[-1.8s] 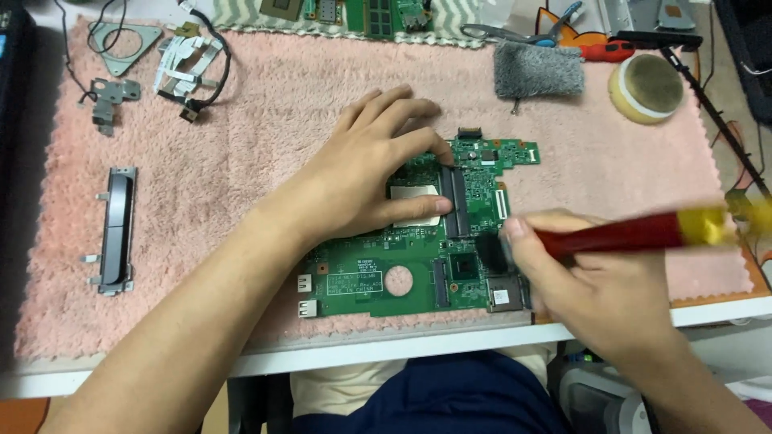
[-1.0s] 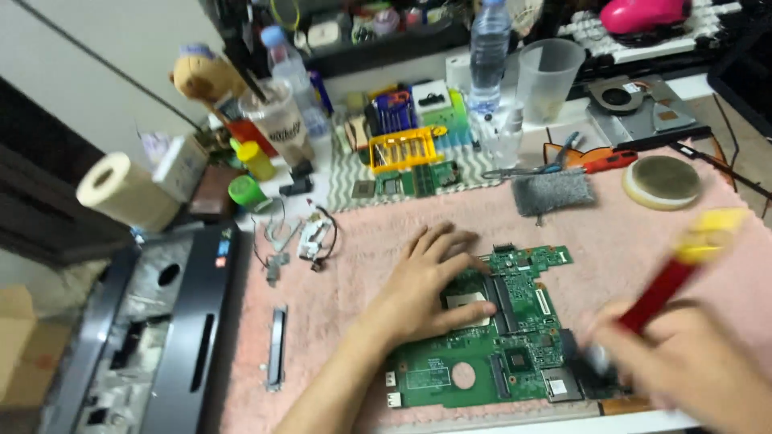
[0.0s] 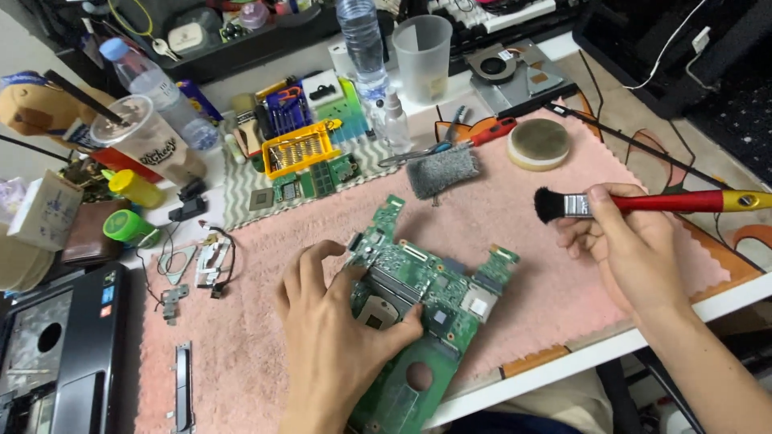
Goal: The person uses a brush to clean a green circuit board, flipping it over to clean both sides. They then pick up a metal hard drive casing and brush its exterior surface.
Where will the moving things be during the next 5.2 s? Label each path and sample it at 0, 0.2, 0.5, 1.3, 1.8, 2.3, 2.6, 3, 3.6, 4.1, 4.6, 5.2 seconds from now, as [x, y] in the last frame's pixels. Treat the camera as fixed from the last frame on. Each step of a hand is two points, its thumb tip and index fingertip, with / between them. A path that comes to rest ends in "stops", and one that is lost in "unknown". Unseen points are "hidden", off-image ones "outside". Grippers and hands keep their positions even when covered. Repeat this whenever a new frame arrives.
red and yellow handled brush: [657, 203] [659, 208] [565, 230] [465, 216] [472, 220] [459, 214] [446, 223] [455, 247] [481, 232] [487, 320] [467, 272] [483, 318]
left hand: [415, 312]/[368, 272] [413, 303]/[359, 274] [400, 309]/[360, 273] [404, 312]/[360, 273] [403, 306]/[358, 272] [390, 305]/[358, 274] stops
right hand: [592, 193]/[582, 206] [605, 192]/[597, 192] [481, 258]/[476, 244] [421, 261]/[422, 264] [426, 259]/[423, 263] [428, 248]/[431, 269] [422, 266]/[425, 281] [419, 275]/[421, 278] [447, 262]/[437, 261] [465, 354]/[473, 348] [435, 317]/[442, 319] [443, 339]/[449, 328]

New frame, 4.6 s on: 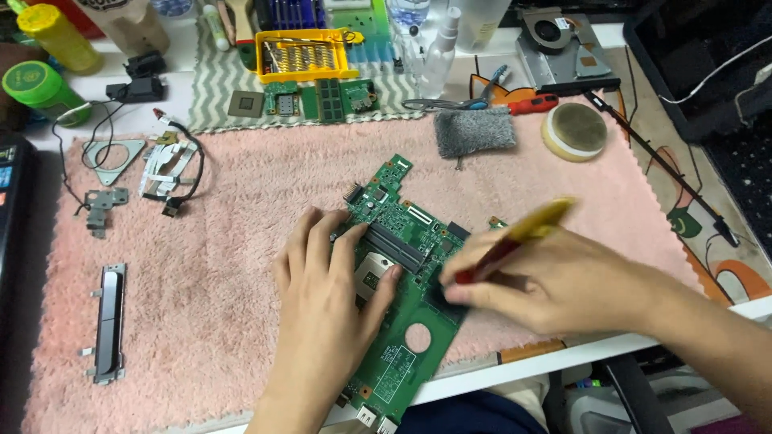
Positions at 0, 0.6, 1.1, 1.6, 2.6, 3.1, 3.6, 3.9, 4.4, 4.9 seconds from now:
red and yellow handled brush: [497, 253] [506, 306] [577, 238] [504, 265] [654, 209] [670, 212] [590, 207] [550, 220] [513, 283] [531, 288]
green laptop circuit board: [398, 289] [399, 291] [399, 289] [398, 287] [408, 288] [398, 259] [385, 256] [383, 257] stops
left hand: [397, 271]/[362, 230] [397, 271]/[362, 229] [397, 272]/[363, 230] [400, 273]/[362, 229] [424, 272]/[366, 231] [405, 265]/[378, 189] [399, 265]/[386, 197] [394, 262]/[385, 195] stops
right hand: [456, 296]/[450, 296] [457, 320]/[458, 308] [490, 250]/[484, 245] [472, 292]/[485, 303] [580, 206]/[552, 207] [616, 206]/[583, 200] [526, 248]/[520, 226] [504, 253]/[494, 245] [503, 284]/[491, 298] [510, 318]/[519, 321]

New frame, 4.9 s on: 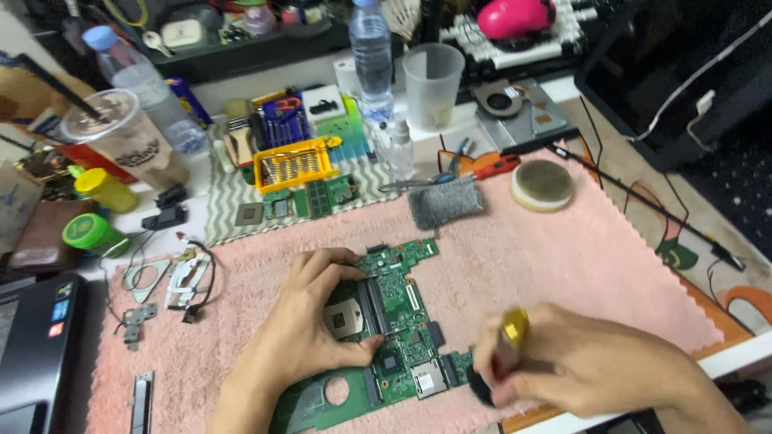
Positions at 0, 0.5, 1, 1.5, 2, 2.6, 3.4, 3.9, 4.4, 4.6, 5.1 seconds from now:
red and yellow handled brush: [505, 356] [501, 329] [543, 228] [557, 216] [548, 219] [550, 222] [564, 247] [573, 245] [575, 246] [570, 246] [580, 235]
green laptop circuit board: [364, 340] [367, 341] [363, 341] [360, 341] [356, 336] [356, 336] [356, 330] [348, 329] [344, 328] [342, 328] [380, 279]
left hand: [377, 345]/[365, 281] [377, 349]/[365, 285] [375, 347]/[362, 284] [374, 347]/[359, 283] [373, 345]/[351, 277] [373, 345]/[352, 276] [368, 336]/[347, 269] [356, 335]/[336, 265] [356, 333]/[331, 263] [357, 331]/[331, 266] [379, 287]/[370, 250]
right hand: [490, 389]/[499, 391] [486, 360]/[480, 361] [498, 271]/[494, 267] [516, 235]/[525, 236] [505, 244]/[516, 239] [513, 240]/[519, 234] [485, 277]/[485, 255] [493, 270]/[492, 248] [494, 268]/[495, 247] [494, 267]/[494, 248] [559, 190]/[547, 247]

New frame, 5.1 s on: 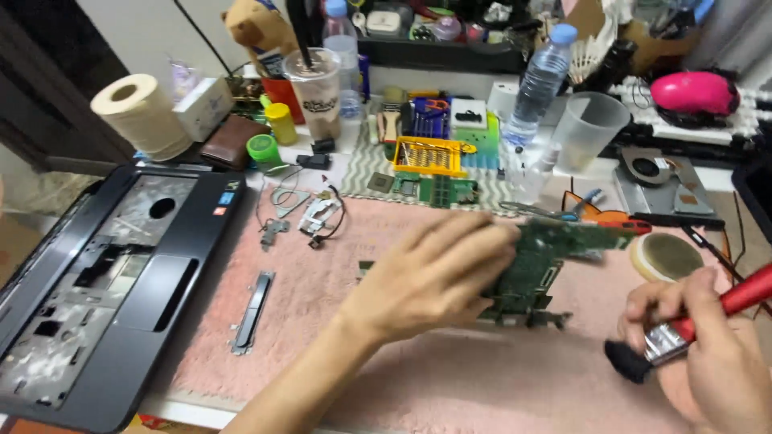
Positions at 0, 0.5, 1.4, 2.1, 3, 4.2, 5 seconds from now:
red and yellow handled brush: [712, 318] [735, 362] [651, 379] [610, 282] [445, 259] [424, 261] [420, 273]
green laptop circuit board: [507, 275] [507, 331] [474, 336] [461, 329] [397, 300] [427, 302] [440, 307]
left hand: [497, 283]/[514, 245] [478, 419]/[476, 386] [385, 368]/[379, 250] [376, 361]/[361, 235] [371, 350]/[355, 235] [379, 357]/[350, 224] [374, 343]/[363, 231]
right hand: [703, 267]/[667, 316] [656, 338]/[609, 341] [594, 396]/[598, 382] [625, 222]/[558, 278] [401, 300]/[394, 310] [386, 294]/[373, 296] [384, 290]/[375, 280]

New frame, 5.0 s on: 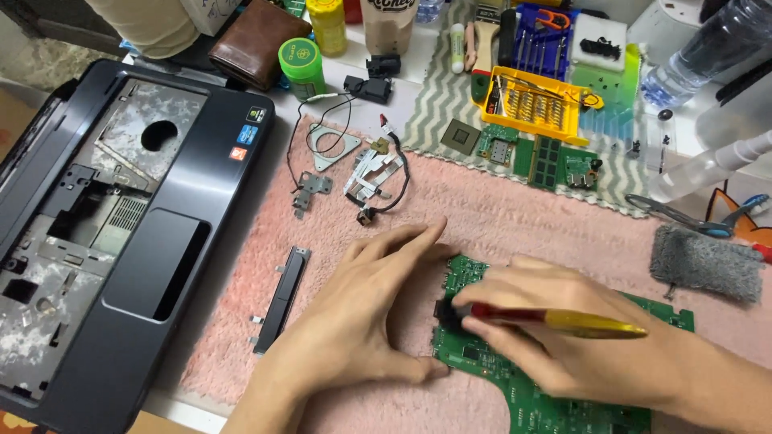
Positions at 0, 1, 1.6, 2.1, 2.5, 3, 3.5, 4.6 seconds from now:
red and yellow handled brush: [531, 317] [569, 307] [493, 278] [454, 274] [587, 215] [492, 241] [504, 306] [574, 326]
green laptop circuit board: [549, 368] [542, 372] [546, 390] [544, 397] [544, 376] [550, 387] [544, 368] [544, 368]
left hand: [439, 381]/[442, 224] [438, 387]/[447, 237] [445, 383]/[447, 231] [443, 384]/[443, 251] [452, 399]/[448, 226] [468, 381]/[479, 257] [460, 386]/[479, 256] [452, 394]/[469, 261]
right hand: [471, 330]/[455, 307] [507, 324]/[479, 307] [479, 320]/[497, 339] [487, 315]/[463, 321] [535, 257]/[512, 249] [484, 316]/[478, 299] [486, 361]/[493, 349] [505, 341]/[507, 344]

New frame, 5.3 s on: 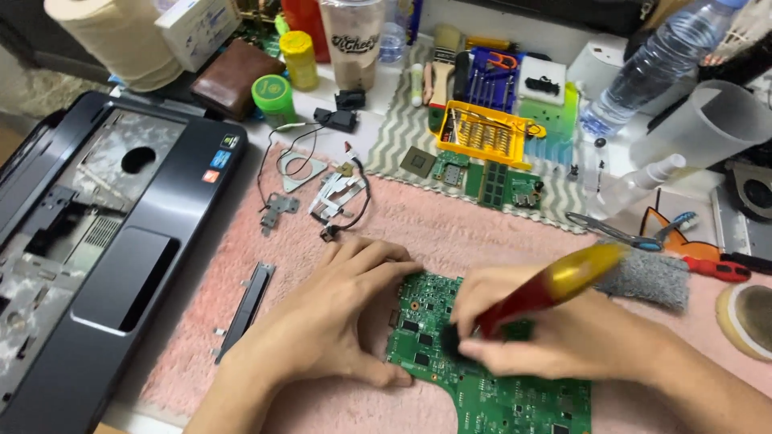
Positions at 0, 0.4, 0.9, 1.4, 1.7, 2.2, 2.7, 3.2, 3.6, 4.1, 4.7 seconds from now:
red and yellow handled brush: [521, 304] [511, 250] [609, 228] [620, 242] [623, 260] [655, 290] outside outside outside [693, 335] [544, 261]
green laptop circuit board: [501, 376] [501, 360] [503, 363] [507, 352] [507, 352] [507, 352] [507, 352] [507, 352] [507, 352] [493, 356] [489, 357]
left hand: [406, 394]/[424, 274] [410, 391]/[428, 270] [422, 408]/[432, 262] [471, 346]/[462, 321] [510, 358]/[504, 345] [517, 351]/[513, 346] [723, 98]/[709, 89] [703, 59]/[714, 86] [677, 109]/[678, 107] [474, 408]/[493, 281] [437, 408]/[482, 240]
right hand: [461, 354]/[463, 348] [473, 263]/[472, 254] [514, 278]/[507, 259] [543, 291]/[539, 271] [554, 305]/[554, 282] [571, 331]/[578, 311] [721, 332]/[730, 320] [770, 317]/outside [740, 318]/[733, 304] [611, 359]/[602, 340] [496, 291]/[504, 274]

